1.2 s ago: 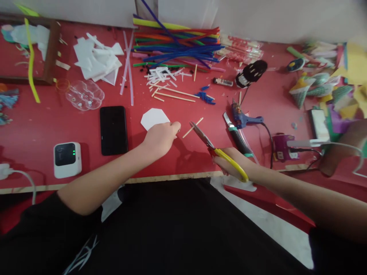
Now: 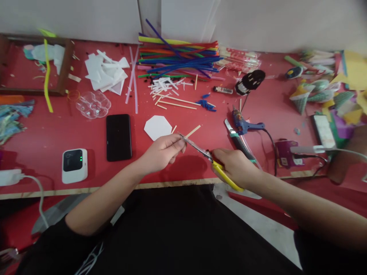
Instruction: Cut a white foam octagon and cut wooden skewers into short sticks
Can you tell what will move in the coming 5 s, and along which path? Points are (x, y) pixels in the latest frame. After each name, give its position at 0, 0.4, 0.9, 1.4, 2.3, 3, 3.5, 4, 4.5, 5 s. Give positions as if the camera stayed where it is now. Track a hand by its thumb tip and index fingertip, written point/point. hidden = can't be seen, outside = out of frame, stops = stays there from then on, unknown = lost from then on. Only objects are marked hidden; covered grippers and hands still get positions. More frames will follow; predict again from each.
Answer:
scissors with yellow and red handles: (212, 160) (214, 163) (215, 158) (226, 173) (214, 145) (218, 139) stops
wooden skewer piece: (192, 132) (194, 137) (197, 123) (212, 152) (176, 121) hidden hidden (179, 138) hidden hidden
left hand: (185, 141)/(181, 152) (188, 147)/(180, 161) (182, 132)/(181, 145) (202, 158)/(182, 170) (169, 130)/(171, 141) (175, 149)/(178, 149) (171, 150)/(176, 145) (172, 142)/(175, 144) (179, 144)/(183, 139) (174, 145)/(175, 141)
right hand: (213, 162)/(217, 166) (214, 164)/(218, 167) (213, 163)/(218, 167) (224, 169)/(229, 173) (207, 150)/(220, 154) (195, 146)/(188, 149) (190, 147)/(184, 149) (186, 139)/(179, 141) (185, 94)/(178, 89) (189, 110)/(187, 111)

